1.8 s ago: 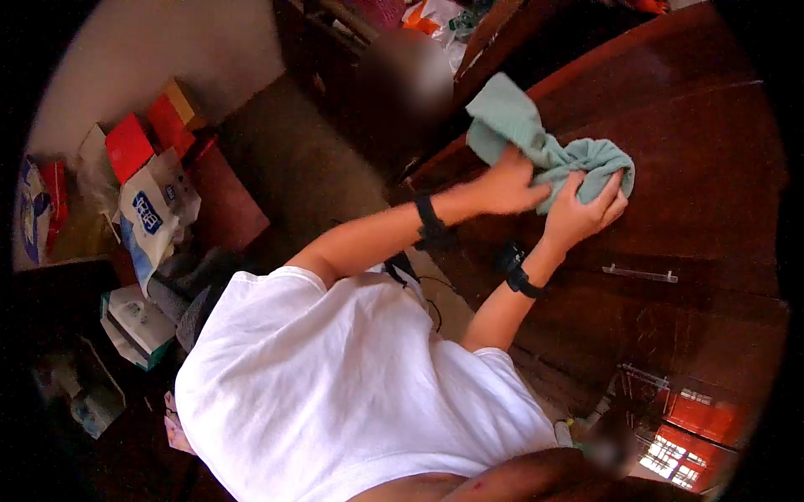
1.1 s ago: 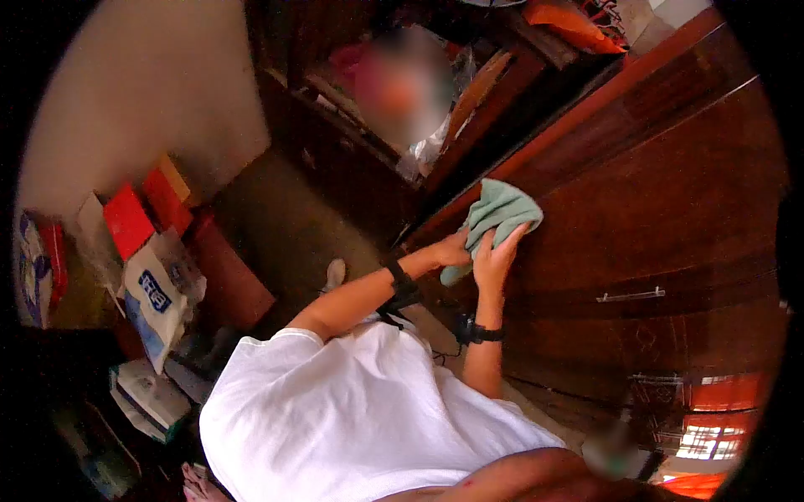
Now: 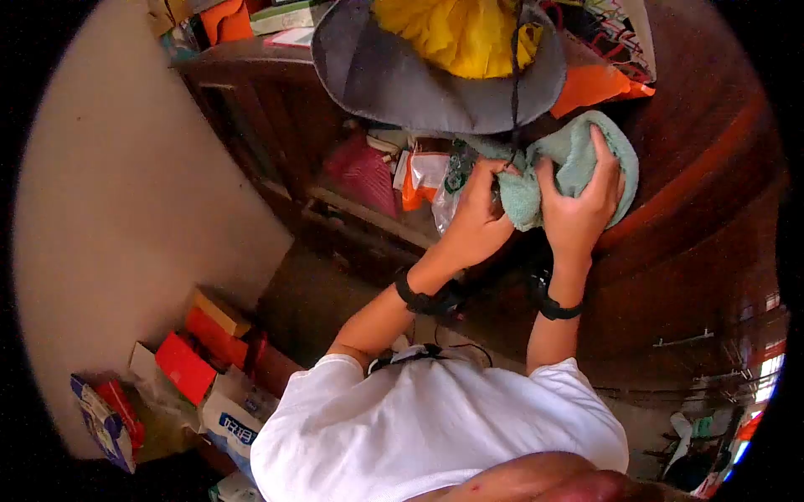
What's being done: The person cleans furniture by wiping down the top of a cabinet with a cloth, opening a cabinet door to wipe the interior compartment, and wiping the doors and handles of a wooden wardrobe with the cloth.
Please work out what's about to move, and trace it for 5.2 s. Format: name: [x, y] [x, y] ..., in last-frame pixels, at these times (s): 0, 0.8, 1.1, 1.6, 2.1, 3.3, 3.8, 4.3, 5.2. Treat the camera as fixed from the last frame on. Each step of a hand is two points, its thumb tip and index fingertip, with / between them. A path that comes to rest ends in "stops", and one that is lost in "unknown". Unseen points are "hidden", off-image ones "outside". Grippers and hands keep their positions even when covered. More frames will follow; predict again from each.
light green cloth: [568, 166] [588, 170] [584, 177] [556, 198] [548, 219] [363, 234] [411, 259] [348, 229] [334, 220]
left hand: [519, 204]/[507, 170] [553, 217]/[534, 152] [556, 223]/[534, 148] [533, 243]/[536, 184] [519, 251]/[534, 201] [312, 219]/[316, 198] [321, 207]/[319, 199] [320, 204]/[318, 197] [323, 233]/[330, 207]
right hand: [553, 158]/[593, 128] [577, 160]/[633, 159] [574, 167]/[625, 169] [564, 206]/[580, 201] [540, 223]/[567, 211] [355, 239]/[376, 222] [407, 256]/[436, 242] [341, 235]/[363, 214] [325, 225]/[343, 208]

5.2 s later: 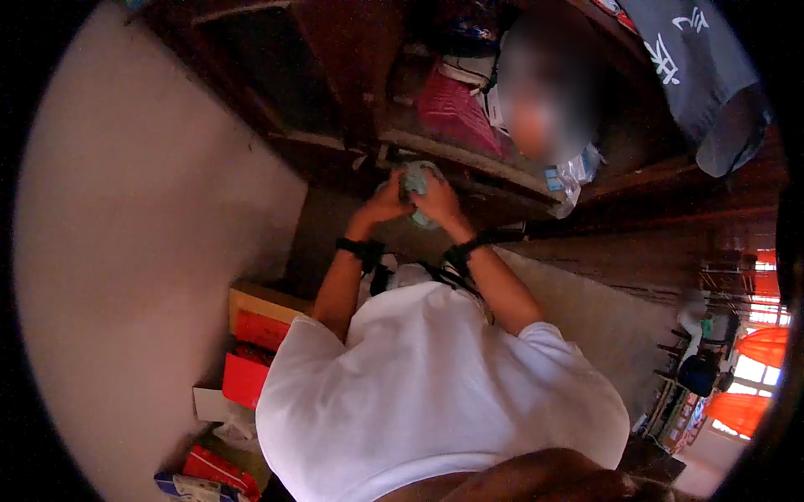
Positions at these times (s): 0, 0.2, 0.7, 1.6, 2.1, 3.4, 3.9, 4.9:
light green cloth: [420, 186] [391, 179] [479, 197] [456, 184] [449, 183] [378, 90] [366, 8] [281, 16]
left hand: [412, 204]/[409, 171] [391, 198]/[379, 163] [472, 218]/[473, 182] [441, 188]/[426, 175] [435, 201]/[439, 179] [353, 103]/[347, 66] [345, 39]/outside [267, 31]/[247, 9]
right hand: [412, 194]/[424, 168] [386, 187]/[395, 163] [479, 209]/[490, 189] [480, 222]/[475, 197] [458, 215]/[465, 197] [402, 128]/[403, 130] [384, 30]/[389, 26] [259, 56]/[269, 22]

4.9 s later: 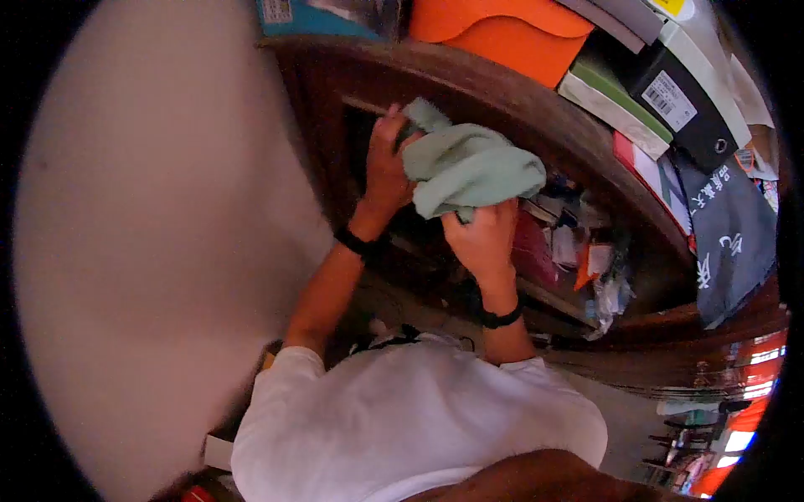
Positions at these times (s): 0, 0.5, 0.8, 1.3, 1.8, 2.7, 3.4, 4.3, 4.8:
light green cloth: [470, 166] [406, 131] [508, 192] [460, 178] [467, 187] [403, 175] [366, 128] [442, 154] [453, 204]
left hand: [440, 164]/[430, 131] [384, 152]/[378, 114] [503, 215]/[506, 175] [452, 174]/[453, 147] [446, 175]/[466, 146] [390, 177]/[362, 157] [314, 150]/[302, 141] [395, 150]/[373, 104] [447, 219]/[452, 181]
right hand: [446, 203]/[466, 173] [396, 173]/[393, 151] [501, 230]/[502, 212] [434, 224]/[456, 199] [412, 226]/[440, 190] [404, 200]/[412, 179] [362, 154]/[368, 149] [453, 177]/[461, 157] [441, 232]/[457, 221]

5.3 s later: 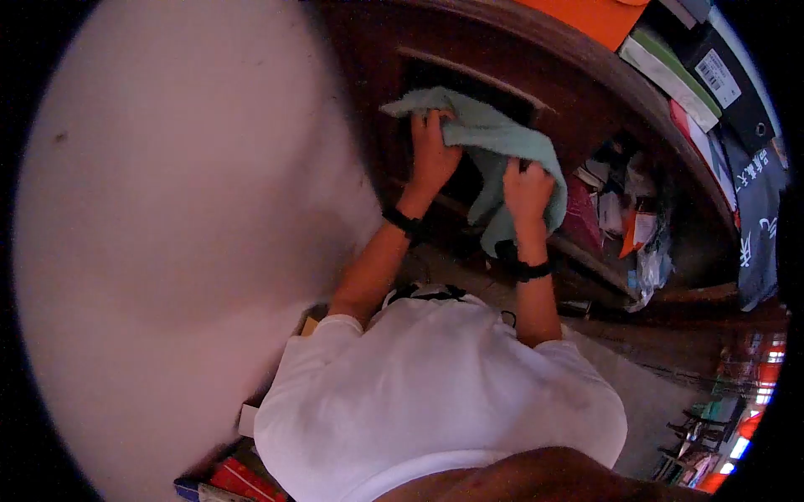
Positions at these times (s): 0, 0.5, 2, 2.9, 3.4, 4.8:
light green cloth: [492, 138] [461, 137] [457, 187] [449, 177] [436, 198] [408, 171]
left hand: [456, 135]/[448, 115] [416, 109]/[405, 90] [406, 160]/[395, 153] [382, 144]/[374, 134] [394, 183]/[389, 171] [392, 181]/[382, 167]
right hand: [510, 156]/[523, 157] [492, 178]/[501, 163] [486, 225]/[506, 202] [482, 199]/[492, 183] [456, 201]/[452, 211] [413, 187]/[410, 184]

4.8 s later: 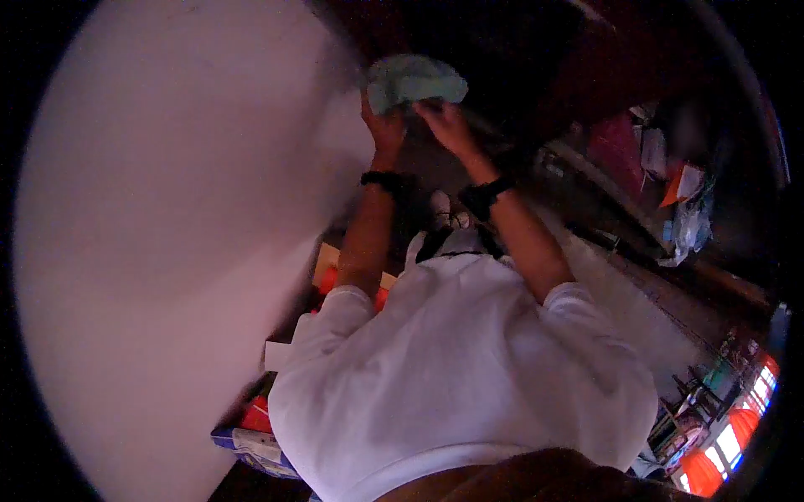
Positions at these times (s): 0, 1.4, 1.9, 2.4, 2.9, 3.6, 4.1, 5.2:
light green cloth: [415, 83] [540, 103] [569, 130] [560, 126] [586, 78] [568, 105] [550, 111] [531, 123]
left hand: [396, 96]/[382, 80] [503, 79]/[499, 55] [535, 123]/[526, 81] [535, 133]/[525, 98] [590, 115]/[573, 43] [544, 140]/[552, 112] [507, 128]/[507, 113] [510, 147]/[512, 120]
right hand: [420, 103]/[418, 98] [540, 136]/[545, 116] [575, 171]/[594, 159] [585, 134]/[599, 127] [604, 110]/[617, 89] [555, 129]/[577, 113] [534, 125]/[556, 108] [520, 137]/[542, 123]

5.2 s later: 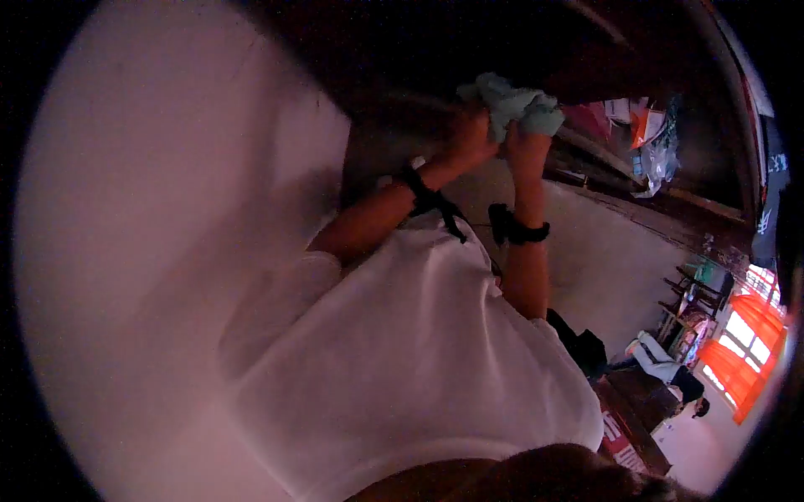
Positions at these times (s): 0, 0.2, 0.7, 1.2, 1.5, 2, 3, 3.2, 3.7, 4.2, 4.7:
light green cloth: [515, 107] [494, 116] [388, 101] [446, 110] [438, 110] [458, 120] [454, 103] [422, 83] [340, 70] [422, 83] [504, 123]
left hand: [500, 134]/[497, 107] [485, 150]/[489, 131] [389, 126]/[376, 111] [444, 139]/[434, 117] [426, 145]/[413, 124] [464, 148]/[455, 125] [388, 108]/[398, 100] [359, 73]/[372, 61] [307, 75]/[320, 46] [449, 127]/[450, 83] [499, 153]/[518, 117]
right hand: [506, 121]/[526, 105] [476, 139]/[494, 125] [387, 122]/[393, 119] [442, 140]/[446, 127] [441, 142]/[443, 123] [454, 156]/[458, 135] [490, 113]/[511, 98] [468, 91]/[490, 57] [380, 109]/[378, 86] [447, 92]/[460, 66] [496, 160]/[513, 139]

